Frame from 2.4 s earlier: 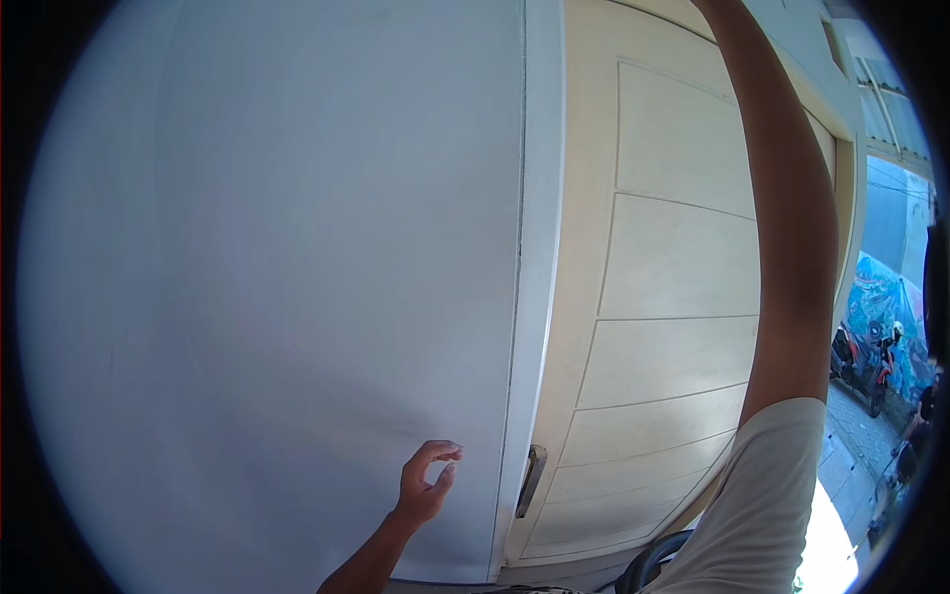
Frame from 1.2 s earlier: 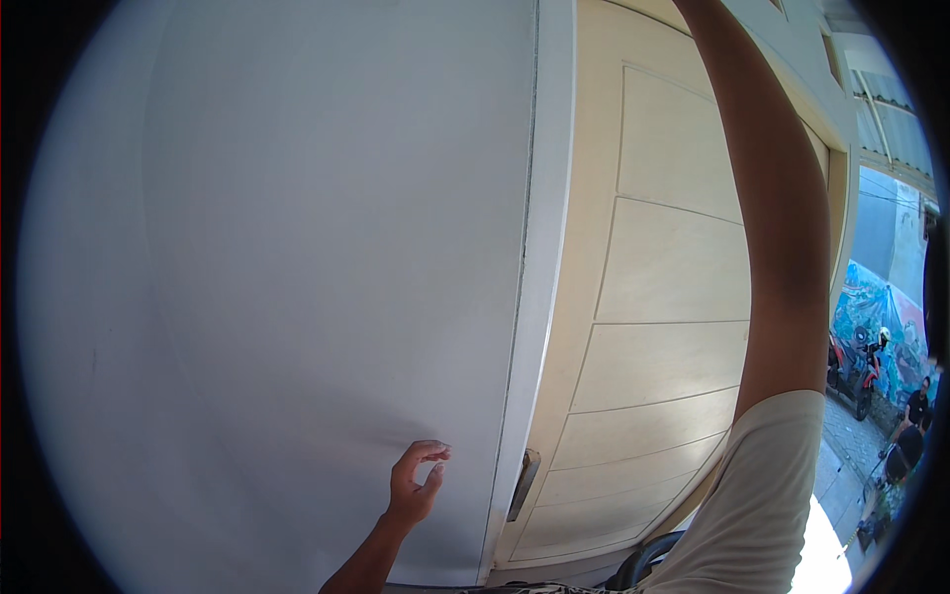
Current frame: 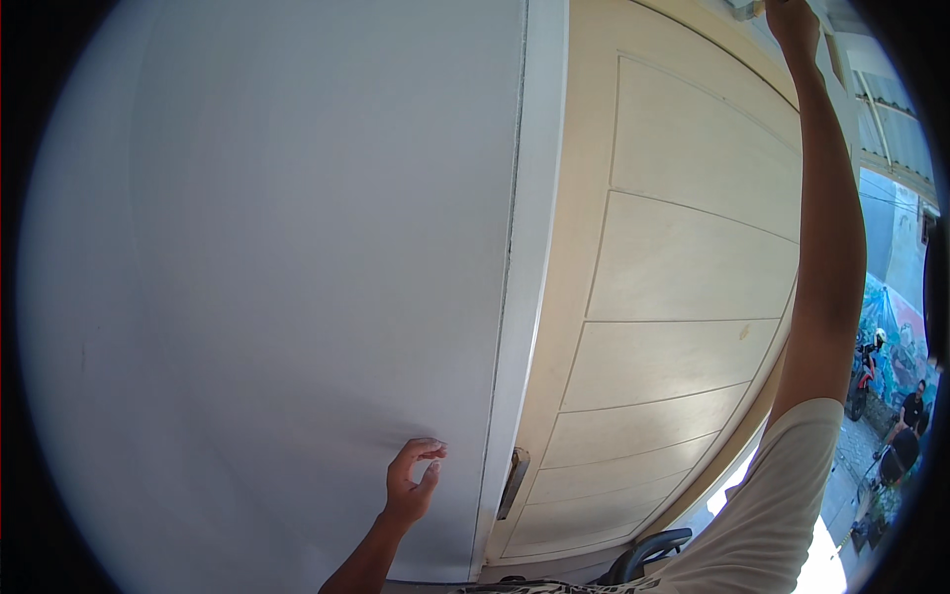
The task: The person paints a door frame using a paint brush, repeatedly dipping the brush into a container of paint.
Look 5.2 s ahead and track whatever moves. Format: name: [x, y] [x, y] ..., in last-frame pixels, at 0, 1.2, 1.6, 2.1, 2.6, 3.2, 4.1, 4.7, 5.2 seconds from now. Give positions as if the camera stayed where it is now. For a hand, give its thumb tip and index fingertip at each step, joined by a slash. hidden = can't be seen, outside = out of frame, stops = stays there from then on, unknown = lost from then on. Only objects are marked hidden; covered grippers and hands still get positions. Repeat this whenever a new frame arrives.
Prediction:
left hand: [438, 465]/[439, 449] [469, 465]/[471, 448] [465, 466]/[467, 451] [464, 468]/[466, 451] [465, 468]/[467, 451] [459, 471]/[460, 453] [450, 475]/[450, 458] [432, 477]/[431, 460] [437, 477]/[438, 461]

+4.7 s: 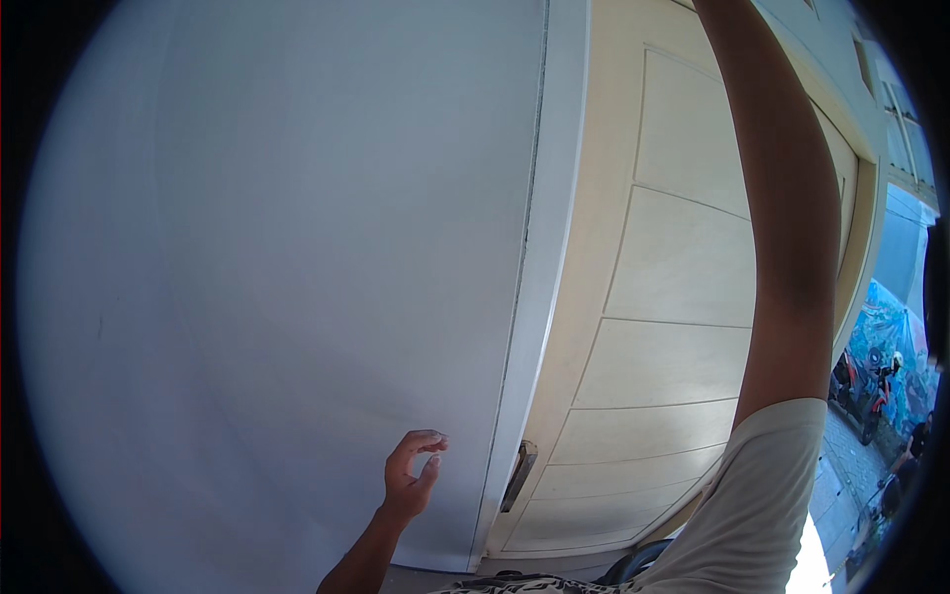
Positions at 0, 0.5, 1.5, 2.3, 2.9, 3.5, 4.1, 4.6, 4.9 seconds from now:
wooden-handled paint brush: hidden hidden hidden [844, 146] [732, 506] hidden hidden hidden hidden
left hand: [437, 458]/[438, 442] [443, 459]/[445, 443] [497, 454]/[501, 438] [532, 481]/[538, 465] [514, 544]/[532, 532] outside unknown
right hand: outside outside outside [872, 162]/[864, 152] [757, 535]/[766, 515] unknown

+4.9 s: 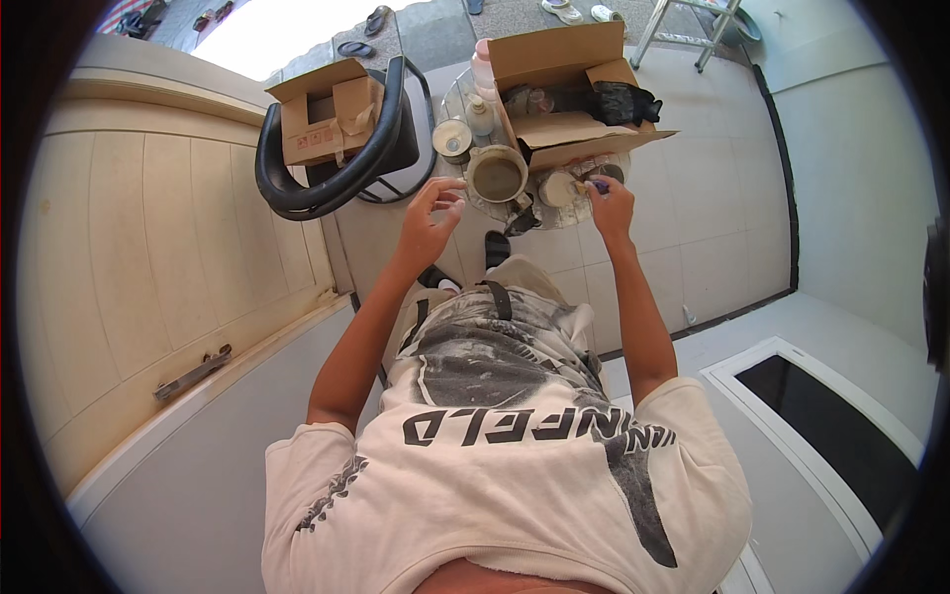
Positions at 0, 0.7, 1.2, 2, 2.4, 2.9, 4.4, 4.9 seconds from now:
wooden-handled paint brush: [583, 186] [566, 186] [576, 183] [570, 188] [564, 187] [573, 191] stops
right hand: [590, 184]/[595, 179] [558, 191]/[563, 183] [576, 187]/[583, 181] [566, 191]/[572, 184] [561, 191]/[567, 185] [570, 195]/[578, 188] stops

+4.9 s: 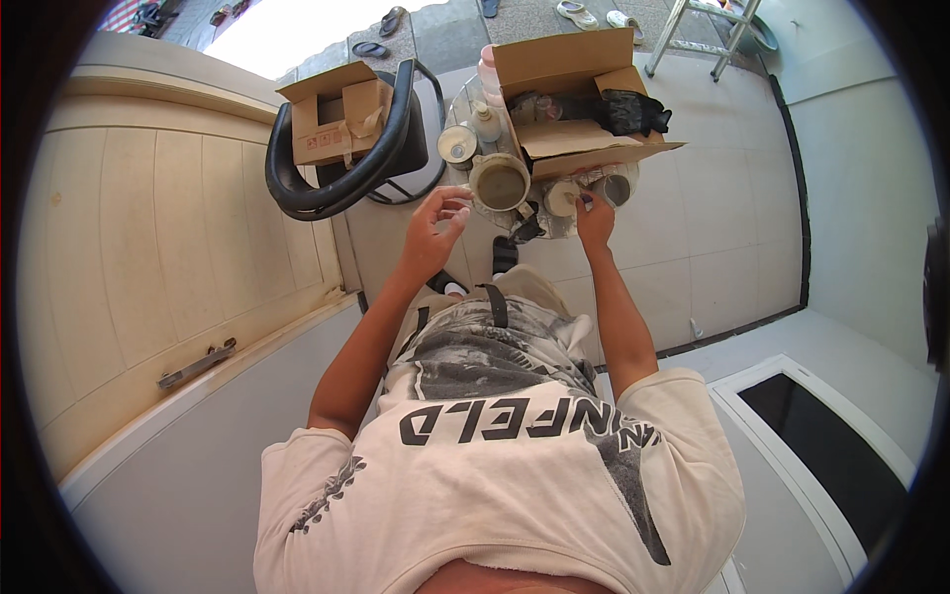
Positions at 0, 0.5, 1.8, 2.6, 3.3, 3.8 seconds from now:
left hand: [462, 213]/[469, 195] [466, 212]/[473, 194] [371, 243]/[372, 226] [216, 462]/[206, 458] [195, 482]/[188, 483] [189, 472]/[180, 475]
right hand: [576, 200]/[582, 192] [577, 202]/[584, 195] [603, 207]/[592, 200] unknown

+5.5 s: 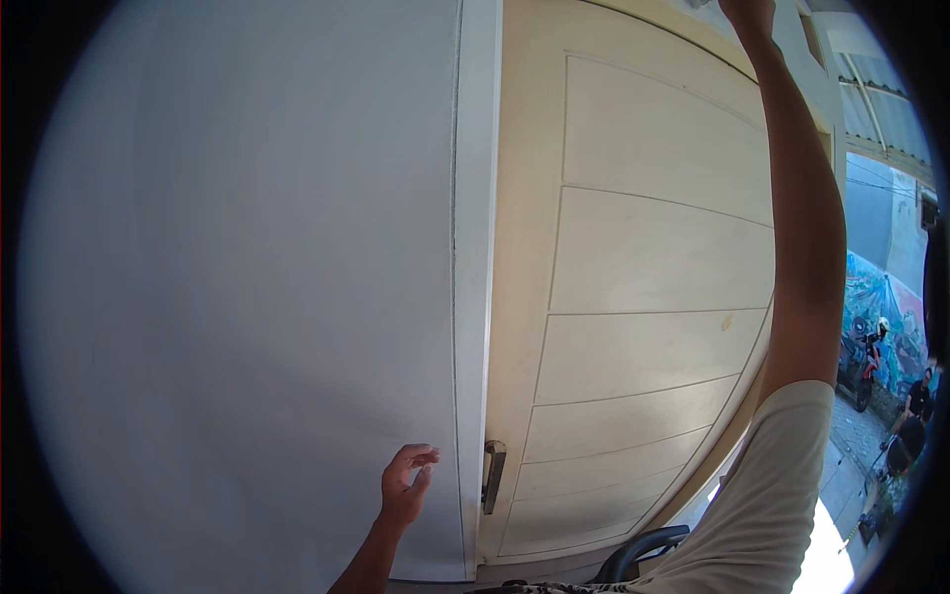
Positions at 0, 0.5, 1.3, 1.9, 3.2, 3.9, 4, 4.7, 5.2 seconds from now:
left hand: [430, 468]/[429, 451] [450, 467]/[449, 449] [440, 459]/[440, 441] [436, 459]/[437, 442] [411, 454]/[412, 438] [402, 453]/[403, 437] [401, 453]/[401, 437] stops

